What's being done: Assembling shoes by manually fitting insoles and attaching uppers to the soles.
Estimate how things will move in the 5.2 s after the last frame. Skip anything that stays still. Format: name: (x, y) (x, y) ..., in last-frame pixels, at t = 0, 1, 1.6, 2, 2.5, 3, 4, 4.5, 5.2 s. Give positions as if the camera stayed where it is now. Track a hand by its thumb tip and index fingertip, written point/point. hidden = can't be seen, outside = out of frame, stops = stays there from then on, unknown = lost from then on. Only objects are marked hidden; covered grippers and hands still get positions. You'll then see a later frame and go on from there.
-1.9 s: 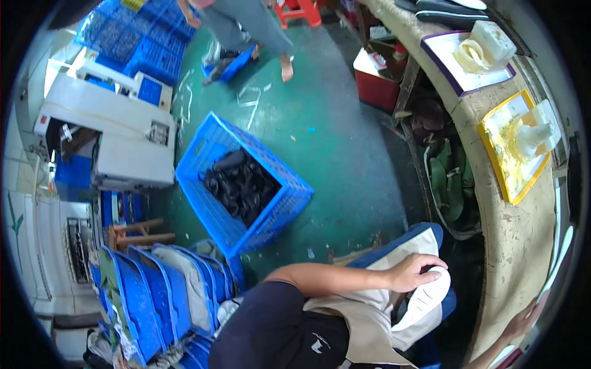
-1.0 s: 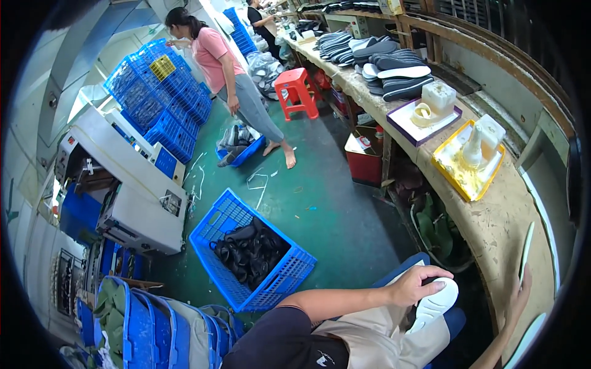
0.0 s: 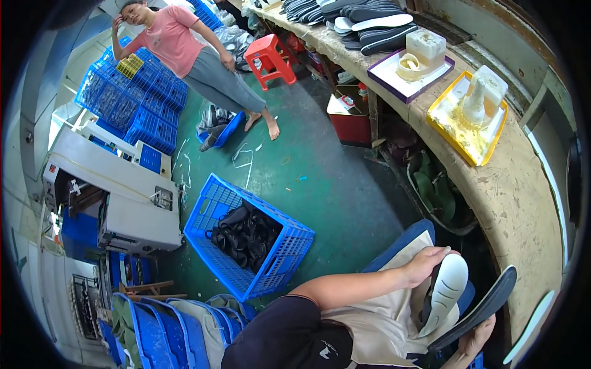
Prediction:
black strapped sandal with white underside: (445, 293) (440, 255) (444, 252) (440, 276) (445, 264) (437, 264) (437, 255) (441, 262) (444, 280)
black rubber outsole: (480, 312) (445, 284) (447, 277) (434, 284) (436, 287) (451, 286) (442, 279) (445, 279) (448, 292)
left hand: (447, 250)/(458, 257) (434, 238)/(442, 245) (439, 239)/(448, 247) (422, 250)/(432, 258) (430, 242)/(441, 245) (435, 234)/(444, 243) (442, 243)/(448, 249) (445, 251)/(446, 261) (435, 285)/(440, 278)
right hand: (487, 314)/(487, 297) (445, 293)/(443, 292) (447, 287)/(445, 292) (429, 298)/(432, 302) (431, 294)/(428, 296) (451, 288)/(454, 271) (438, 284)/(460, 262) (447, 279)/(465, 260) (436, 299)/(467, 282)

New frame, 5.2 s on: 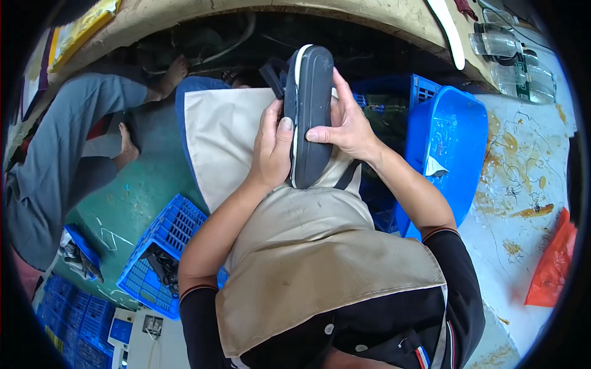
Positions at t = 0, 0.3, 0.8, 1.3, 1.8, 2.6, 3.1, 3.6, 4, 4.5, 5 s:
black strapped sandal with white underside: (292, 106) (298, 70) (269, 111) (264, 129) (270, 115) (273, 113) (291, 107) (292, 106) (281, 117) (275, 111) (307, 108)
black rubber outsole: (313, 115) (319, 96) (244, 104) (242, 123) (249, 116) (258, 49) (288, 49) (284, 38) (268, 56) (255, 57) (296, 92)
left hand: (289, 123)/(289, 105) (299, 107)/(287, 75) (244, 96)/(237, 66) (242, 108)/(244, 89) (238, 102)/(238, 86) (245, 94)/(228, 57) (241, 72)/(242, 62) (252, 36)/(264, 48) (248, 53)/(255, 63) (243, 56)/(252, 64) (295, 37)/(280, 75)
right hand: (310, 138)/(324, 70) (317, 114)/(347, 52) (325, 78)/(308, 76) (274, 86)/(268, 93) (265, 167)/(269, 162) (283, 79)/(276, 43) (302, 52)/(299, 56) (304, 25)/(305, 47) (267, 34)/(288, 67) (260, 49)/(267, 82) (302, 73)/(301, 78)

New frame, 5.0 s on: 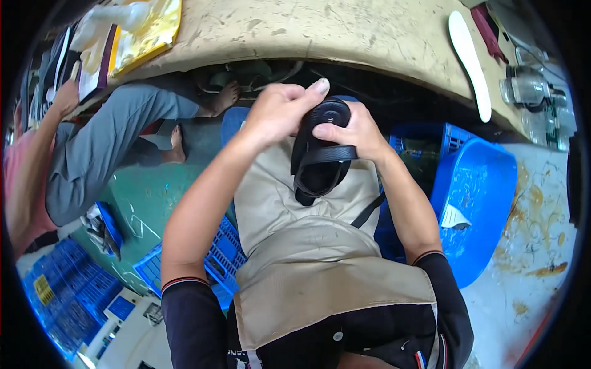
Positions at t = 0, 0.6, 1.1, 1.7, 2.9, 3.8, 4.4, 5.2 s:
black strapped sandal with white underside: (321, 152) (325, 154) (347, 162) (350, 174) (311, 194) (266, 157) (319, 190) (265, 163)
black rubber outsole: (314, 138) (316, 149) (339, 153) (343, 165) (309, 187) (276, 147) (329, 182) (288, 160)
left hand: (316, 91)/(303, 122) (322, 100)/(318, 128) (315, 164)/(319, 168) (335, 166)/(338, 166) (302, 136)/(295, 151) (197, 159)/(193, 154) (311, 154)/(301, 119) (226, 117)/(236, 119)
right hand: (319, 123)/(321, 126) (325, 135)/(330, 130) (360, 146)/(361, 139) (370, 163)/(363, 154) (305, 180)/(312, 165) (325, 143)/(312, 118) (335, 141)/(323, 125) (254, 100)/(264, 117)

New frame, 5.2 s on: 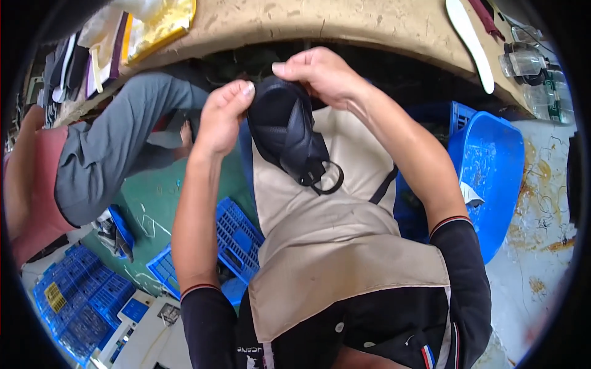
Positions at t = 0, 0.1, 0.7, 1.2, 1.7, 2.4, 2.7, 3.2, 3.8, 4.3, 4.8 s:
black strapped sandal with white underside: (288, 132) (284, 127) (274, 137) (263, 151) (257, 179) (266, 185) (297, 141) (306, 143) (305, 144) (310, 148) (313, 146)
black rubber outsole: (311, 128) (305, 126) (275, 113) (258, 131) (245, 163) (265, 171) hidden hidden hidden hidden hidden
left hand: (248, 88)/(257, 90) (247, 89)/(257, 90) (232, 95)/(247, 94) (198, 116)/(226, 103) (178, 163)/(218, 142) (184, 171)/(229, 153) (249, 92)/(277, 89) (275, 90)/(274, 103) (279, 94)/(274, 116) (288, 86)/(289, 107) (290, 91)/(292, 91)
right hand: (276, 70)/(287, 86) (275, 70)/(286, 86) (242, 76)/(272, 93) (240, 96)/(269, 115) (227, 135)/(255, 148) (264, 168)/(286, 172) (278, 121)/(275, 109) (292, 122)/(292, 119) (298, 123)/(294, 124) (303, 123)/(299, 126) (304, 123)/(300, 126)

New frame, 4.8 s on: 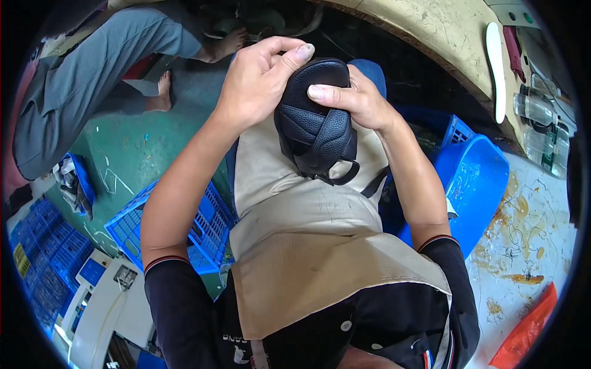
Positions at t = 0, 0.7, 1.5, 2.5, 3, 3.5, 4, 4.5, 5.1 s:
black strapped sandal with white underside: (317, 123) (327, 113) (344, 114) (357, 127) (350, 121) (353, 127) (346, 113) (338, 116) (314, 111)
black rubber outsole: hidden hidden (325, 103) (342, 120) (334, 115) (336, 121) hidden hidden hidden
left hand: (304, 51)/(303, 52) (308, 50)/(319, 60) (320, 80)/(328, 86) (328, 112)/(332, 110) (325, 100)/(330, 102) (328, 98)/(330, 100) (316, 96)/(324, 96) (304, 43)/(315, 63) (300, 35)/(307, 50)
right hand: (314, 93)/(305, 95) (332, 74)/(319, 73) (360, 75)/(343, 77) (386, 87)/(364, 86) (380, 83)/(359, 83) (377, 86)/(357, 86) (362, 73)/(345, 72) (338, 78)/(321, 78) (310, 76)/(303, 87)

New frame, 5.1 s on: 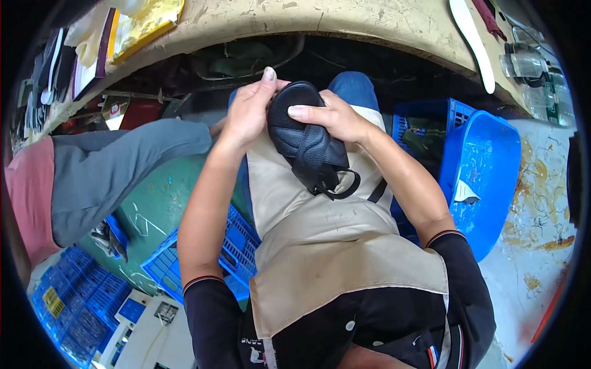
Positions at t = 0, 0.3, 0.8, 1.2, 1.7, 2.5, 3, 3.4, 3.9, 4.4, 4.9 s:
black strapped sandal with white underside: (307, 140) (297, 138) (268, 156) (272, 152) (281, 145) (245, 104) (299, 142) (294, 153) (307, 124) (285, 118) (290, 116)
black rubber outsole: hidden hidden (278, 139) (277, 144) (286, 141) (246, 95) (301, 143) (296, 151) (309, 122) (289, 121) (293, 120)
left hand: (278, 78)/(288, 88) (269, 75)/(275, 89) (243, 102)/(254, 102) (225, 114)/(251, 109) (238, 129)/(263, 114) (152, 128)/(173, 104) (228, 124)/(232, 99) (262, 119)/(255, 92) (289, 156)/(276, 126) (278, 156)/(268, 135) (276, 156)/(266, 128)
right hand: (294, 112)/(293, 122) (280, 116)/(285, 128) (294, 112)/(289, 108) (261, 88)/(271, 111) (296, 125)/(288, 84) (376, 98)/(338, 101) (301, 70)/(306, 105) (300, 128)/(302, 135) (338, 78)/(327, 73) (295, 126)/(308, 92) (305, 112)/(315, 104)

